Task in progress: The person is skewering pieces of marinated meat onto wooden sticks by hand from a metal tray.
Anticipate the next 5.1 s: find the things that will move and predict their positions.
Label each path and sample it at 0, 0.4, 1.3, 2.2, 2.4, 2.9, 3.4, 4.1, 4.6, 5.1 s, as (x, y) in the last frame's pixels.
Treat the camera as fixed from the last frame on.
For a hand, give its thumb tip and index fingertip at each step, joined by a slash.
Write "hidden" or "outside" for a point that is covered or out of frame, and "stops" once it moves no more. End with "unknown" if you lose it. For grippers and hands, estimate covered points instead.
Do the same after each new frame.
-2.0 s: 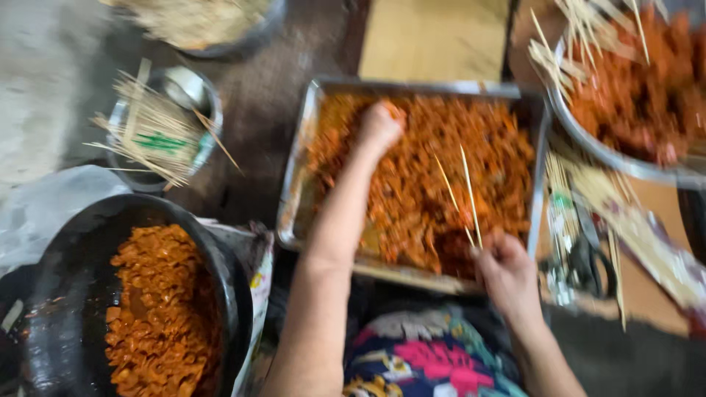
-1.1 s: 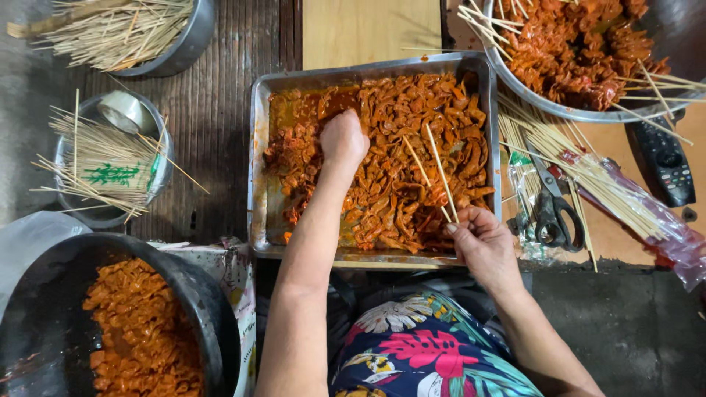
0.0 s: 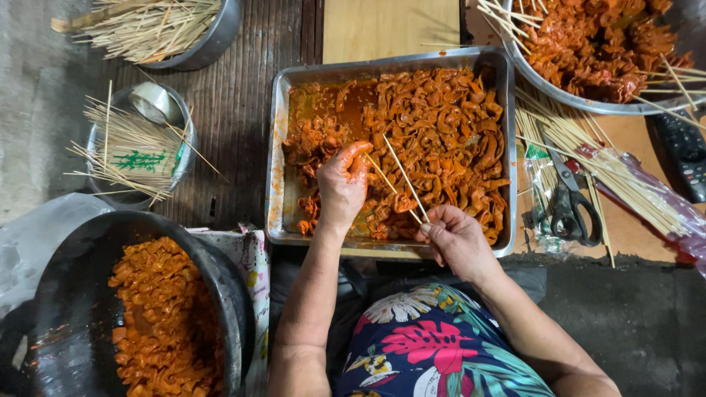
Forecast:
wooden skewer threaded with meat: (395, 192) (392, 195) (392, 199) (417, 186) (402, 192) (384, 204) (374, 206) stops
thin wooden skewer: (406, 180) (400, 186) (401, 191) (427, 178) (410, 185) (392, 198) (377, 191) (375, 181) (376, 192) (378, 193)
orange marinated meat piece: (362, 151) (361, 151) (387, 199) (425, 199) (411, 205) (395, 215) (378, 209) (374, 201) (377, 214) (380, 213)
left hand: (362, 161)/(365, 144) (362, 165)/(361, 147) (377, 195)/(380, 184) (362, 146)/(364, 131) (351, 153)/(355, 137) (340, 154)/(339, 144) (343, 162)/(344, 151) (333, 184)/(350, 188) (322, 163)/(323, 152) (321, 176)/(327, 161)
right hand: (426, 224)/(425, 223) (421, 227)/(417, 231) (419, 232)/(415, 234) (444, 223)/(442, 227) (431, 229)/(428, 233) (417, 236)/(413, 241) (398, 231)/(395, 234) (396, 221)/(392, 224) (400, 233)/(396, 233) (402, 233)/(397, 235)

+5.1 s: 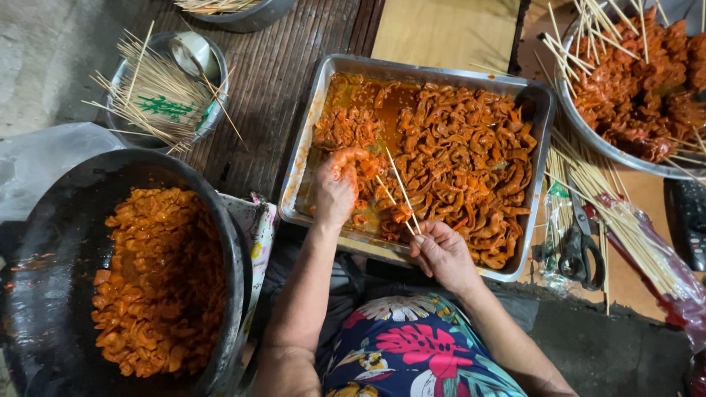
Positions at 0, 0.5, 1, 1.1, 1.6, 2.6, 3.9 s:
wooden skewer threaded with meat: (395, 205) (396, 211) (399, 225) (401, 228) (399, 231) (468, 212) (439, 218)
thin wooden skewer: (404, 193) (403, 200) (401, 214) (402, 216) (407, 214) (486, 204) (456, 211)
orange marinated meat piece: (402, 213) (405, 221) (406, 232) (408, 234) (406, 239) hidden hidden
orange marinated meat piece: (367, 168) (365, 175) (365, 191) (365, 193) (372, 200) (467, 216) (441, 223)
left hand: (354, 165)/(364, 151) (351, 174)/(363, 158) (346, 189)/(359, 167) (349, 192)/(359, 165) (361, 206)/(371, 176) (419, 190)/(424, 173) (418, 177)/(420, 170)
right hand: (420, 236)/(414, 237) (429, 242)/(423, 242) (431, 254)/(427, 259) (434, 255)/(430, 258) (434, 261)/(434, 255) (489, 256)/(487, 254) (460, 258)/(461, 258)

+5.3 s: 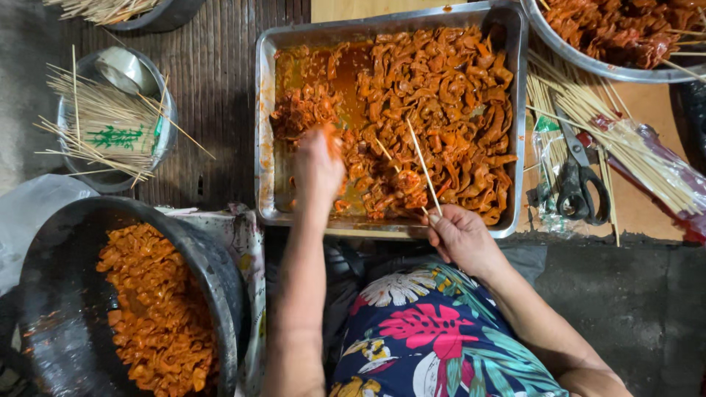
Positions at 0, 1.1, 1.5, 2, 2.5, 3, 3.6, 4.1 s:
wooden skewer threaded with meat: (403, 179) (366, 179) (357, 178) (348, 180) (341, 180) (347, 171) (353, 186) (348, 194)
thin wooden skewer: (425, 168) (386, 168) (381, 166) (372, 165) (360, 160) (368, 147) (372, 164) (364, 173)
left hand: (335, 144)/(333, 132) (312, 131)/(309, 121) (309, 136)/(310, 126) (312, 144)/(314, 134) (317, 148)/(320, 140) (305, 160)/(298, 145) (304, 142)/(313, 132) (301, 167)/(301, 144)
right hand: (432, 216)/(424, 227) (405, 214)/(402, 229) (396, 211)/(391, 220) (385, 208)/(380, 217) (371, 203)/(368, 215) (380, 198)/(376, 209) (386, 211)/(381, 220) (380, 219)/(377, 231)

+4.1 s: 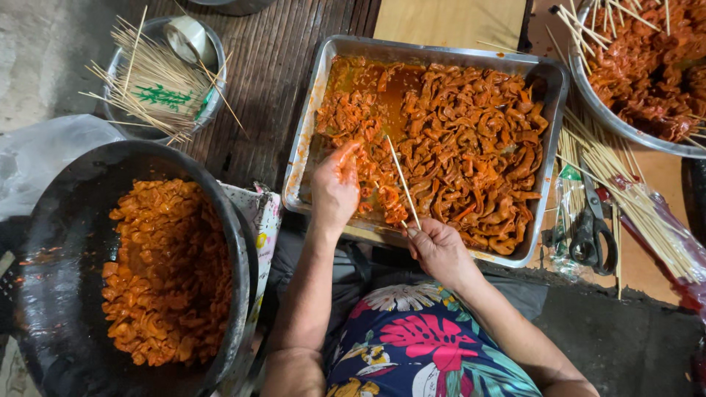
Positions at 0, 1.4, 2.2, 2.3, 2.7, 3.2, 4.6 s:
wooden skewer threaded with meat: (386, 198) (380, 184) outside outside outside outside hidden
thin wooden skewer: (404, 183) (396, 167) (608, 133) (644, 127) outside (675, 205) (526, 196)
left hand: (351, 163)/(356, 142) (390, 158)/(379, 158) (361, 178)/(358, 165) (360, 175)/(354, 165) (373, 163)/(364, 151) (406, 177)/(404, 161) (420, 152)/(421, 147)
right hand: (410, 229)/(405, 240) (400, 215)/(396, 224) outside outside outside (631, 247)/(614, 238) (524, 249)/(514, 240)

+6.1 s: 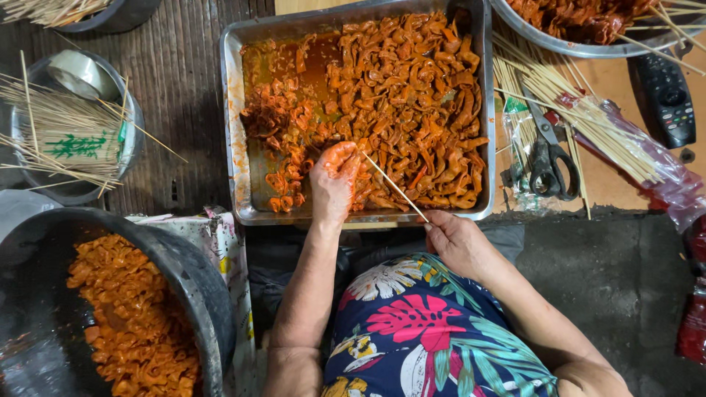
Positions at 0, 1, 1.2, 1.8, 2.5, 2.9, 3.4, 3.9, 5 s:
thin wooden skewer: (395, 187) (406, 176) (410, 174) (394, 174) (392, 181) (411, 177) (440, 164) (427, 161) (417, 171)
strip of orange marinated meat: (355, 157) (399, 166) hidden hidden hidden (398, 167) hidden hidden hidden
left hand: (354, 159)/(351, 144) (330, 133)/(328, 116) (326, 116)/(332, 101) (322, 145)/(321, 118) (336, 161)/(332, 141) (352, 155)/(353, 149) (343, 143)/(343, 125) (293, 193)/(299, 170) (297, 198)/(301, 185)
right hand: (431, 229)/(419, 223) (436, 220)/(424, 217) (440, 218)/(429, 213) (427, 217)/(415, 214) (424, 223)/(413, 219) (442, 223)/(431, 217) (464, 214)/(452, 209) (452, 210)/(443, 201) (443, 217)/(436, 208)

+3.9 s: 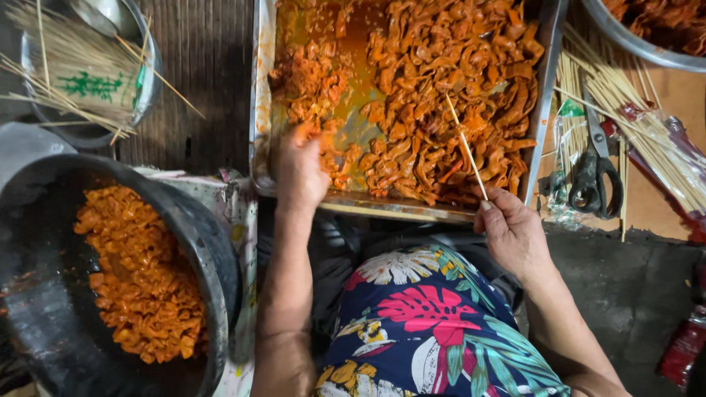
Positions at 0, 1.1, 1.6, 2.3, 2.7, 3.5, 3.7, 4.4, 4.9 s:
thin wooden skewer: (467, 148) (453, 156) (449, 159) (499, 142) (535, 134) (545, 132) (529, 134) (517, 140) (514, 147)
strip of orange marinated meat: hidden hidden hidden (502, 121) (531, 116) (542, 113) (529, 115) (517, 123) (511, 128)
left hand: (316, 159)/(327, 135) (320, 165)/(326, 152) (333, 146)/(340, 123) (339, 156)/(344, 145) (432, 170)/(449, 134) (419, 176)/(441, 159) (424, 162)/(439, 148) (445, 102)/(452, 104) (455, 66)/(472, 25)
right hand: (484, 204)/(474, 193) (472, 209)/(465, 198) (470, 211)/(460, 201) (508, 202)/(500, 190) (535, 196)/(527, 183) (540, 196)/(533, 182) (531, 196)/(523, 182) (522, 202)/(512, 189) (521, 204)/(512, 192)

